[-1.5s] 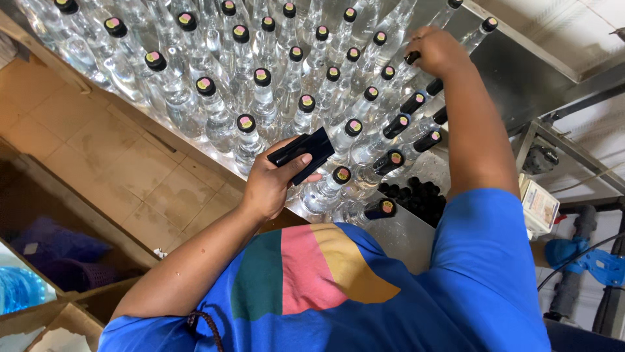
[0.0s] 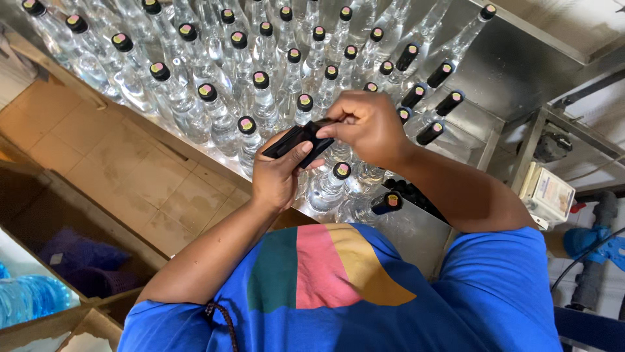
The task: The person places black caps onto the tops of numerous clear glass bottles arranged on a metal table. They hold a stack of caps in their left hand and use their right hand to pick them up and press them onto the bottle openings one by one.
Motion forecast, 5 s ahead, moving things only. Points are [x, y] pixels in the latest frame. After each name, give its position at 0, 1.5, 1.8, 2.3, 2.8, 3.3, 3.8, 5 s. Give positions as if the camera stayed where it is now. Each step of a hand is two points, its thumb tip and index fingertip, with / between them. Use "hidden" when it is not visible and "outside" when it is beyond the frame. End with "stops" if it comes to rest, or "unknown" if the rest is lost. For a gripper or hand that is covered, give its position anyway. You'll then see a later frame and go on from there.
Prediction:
stack of black cap sleeves: [297, 143] [324, 123] [330, 128] [334, 138] [317, 145] [315, 138] [301, 133] [298, 137]
clear glass bottle with black top: [366, 207] [396, 199] stops
black cap sleeve: hidden hidden hidden [373, 131] [356, 147] [357, 140] [513, 22] outside
left hand: [312, 143]/[304, 129] [324, 133]/[317, 116] [330, 139]/[323, 122] [343, 150]/[337, 129] [337, 152]/[328, 130] [330, 145]/[325, 123] [310, 136]/[303, 123] [309, 140]/[298, 123]
right hand: [318, 131]/[325, 126] [396, 193]/[408, 189] [431, 209]/[442, 174] [373, 130]/[378, 126] [353, 132]/[357, 121] [370, 141]/[368, 138] [524, 24]/[527, 18] [481, 0]/outside

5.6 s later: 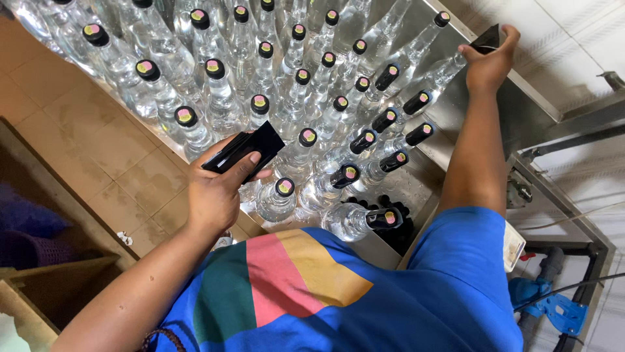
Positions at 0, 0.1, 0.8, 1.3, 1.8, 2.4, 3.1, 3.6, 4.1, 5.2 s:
stack of black cap sleeves: [244, 153] [246, 153] [250, 152] [248, 153] [248, 154] [266, 151] [254, 149] [232, 146] stops
black cap sleeve: [485, 40] [486, 38] [479, 43] [472, 49] [469, 53] stops
black cap sleeve: hidden hidden hidden hidden hidden [295, 149] [293, 147] [456, 15] [446, 10] [432, 20]
left hand: [256, 157]/[249, 137] [258, 157]/[250, 137] [263, 158]/[256, 137] [260, 158]/[255, 138] [260, 160]/[252, 138] [289, 160]/[281, 138] [272, 153]/[265, 129] [245, 148]/[239, 127] [248, 145]/[240, 124] [250, 148]/[243, 131]
right hand: [460, 45]/[503, 26] [460, 44]/[498, 32] [455, 52]/[472, 58] [455, 52]/[470, 46] [457, 55]/[469, 59] [291, 146]/[298, 142] [315, 143]/[305, 135] [473, 14]/[470, 5] [442, 20]/[436, 9] [415, 19]/outside

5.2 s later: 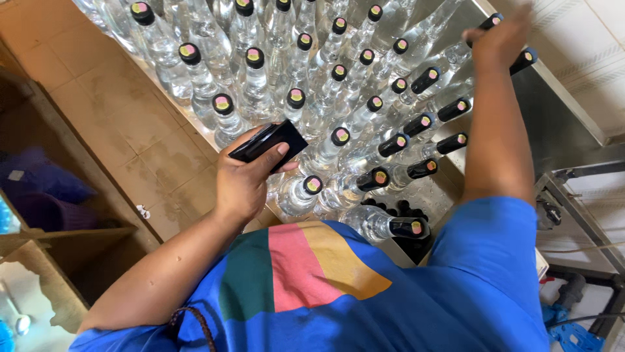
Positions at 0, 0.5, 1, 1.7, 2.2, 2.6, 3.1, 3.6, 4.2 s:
stack of black cap sleeves: [269, 146] [256, 141] [182, 111] [204, 97] [198, 107] [188, 117] [191, 122] [184, 102] [59, 55]
black cap sleeve: hidden [275, 141] [177, 111] outside outside [464, 1] [456, 4] hidden hidden
left hand: [284, 148]/[277, 130] [277, 152]/[272, 127] [208, 123]/[206, 92] [207, 102]/[218, 85] [214, 111]/[208, 90] [202, 121]/[198, 101] [202, 128]/[200, 107] [197, 105]/[189, 91] [80, 73]/[78, 45]
right hand: [464, 25]/[515, 6] [273, 138]/[289, 133] [203, 98]/[202, 94] [503, 5]/[505, 1] unknown

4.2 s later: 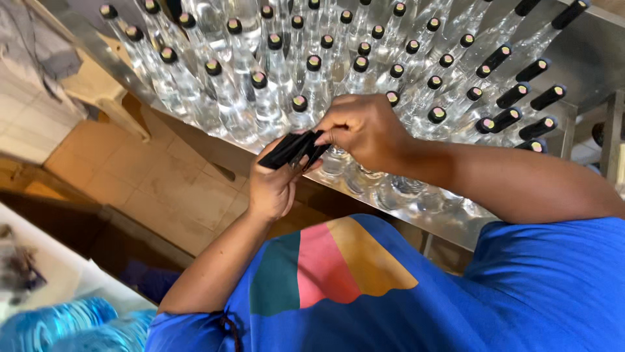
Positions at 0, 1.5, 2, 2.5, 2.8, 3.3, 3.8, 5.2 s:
stack of black cap sleeves: [290, 150] [266, 114] [262, 121] [264, 126] [264, 125] [263, 126] [266, 111] [243, 106]
black cap sleeve: [315, 147] hidden hidden outside outside outside outside outside
left hand: [310, 156]/[299, 137] [273, 114]/[270, 105] [271, 122]/[267, 111] [272, 127]/[268, 116] [272, 126]/[267, 116] [271, 125]/[267, 116] [274, 114]/[270, 108] [253, 112]/[246, 94]

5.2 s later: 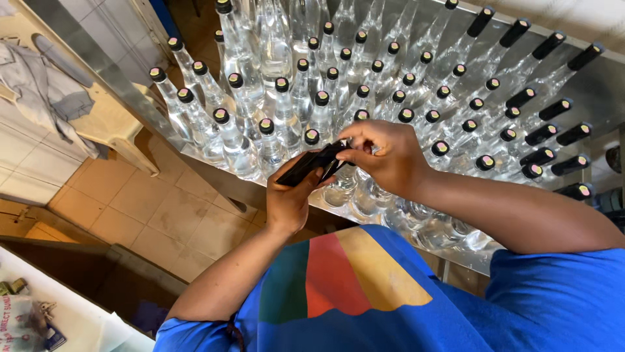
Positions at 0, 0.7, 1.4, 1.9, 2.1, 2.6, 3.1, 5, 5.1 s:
stack of black cap sleeves: [311, 165] [311, 162] [271, 166] [269, 164] [269, 162] [274, 164] [276, 158] [233, 138] [231, 138]
black cap sleeve: [336, 156] [340, 153] [464, 5] [457, 4] outside [453, 12] hidden hidden [447, 7]
left hand: [321, 171]/[314, 153] [323, 167]/[316, 149] [279, 166]/[272, 156] [277, 163]/[271, 155] [277, 161]/[271, 152] [281, 164]/[274, 155] [282, 159]/[275, 154] [240, 141]/[237, 129] [238, 140]/[234, 128]
right hand: [335, 153]/[349, 148] [351, 149]/[354, 142] [478, 0]/outside outside [447, 9]/outside [436, 21]/[453, 19] [313, 123]/[301, 105] outside [421, 2]/outside

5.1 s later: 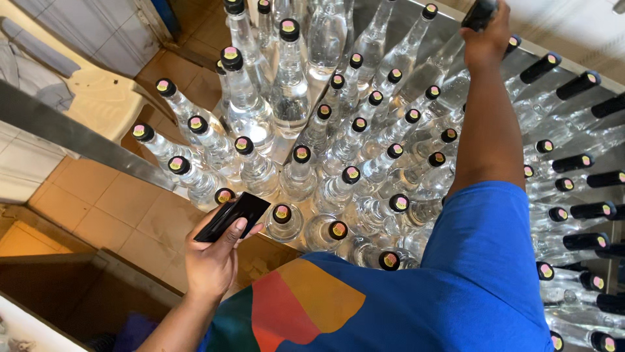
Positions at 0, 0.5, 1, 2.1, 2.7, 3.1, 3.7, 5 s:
stack of black cap sleeves: [232, 218] [232, 220] [229, 216] [212, 215] [195, 250] [193, 251] [197, 229] [198, 234]
black cap sleeve: [478, 14] [476, 12] [474, 10] [452, 41] stops
black cap sleeve: hidden hidden hidden hidden [214, 252] [210, 258] [354, 63] [430, 6]
left hand: [241, 224]/[236, 202] [241, 225]/[235, 204] [238, 222]/[232, 202] [219, 222]/[214, 206] [209, 256]/[203, 233] [213, 257]/[206, 234] [200, 237]/[207, 206] [207, 234]/[205, 217]
right hand: [461, 25]/outside [455, 20]/[470, 26] [456, 20]/[477, 9] [318, 133]/[299, 109] [210, 251]/[205, 250] [201, 265]/[201, 254] [383, 70]/[371, 63] [407, 14]/outside

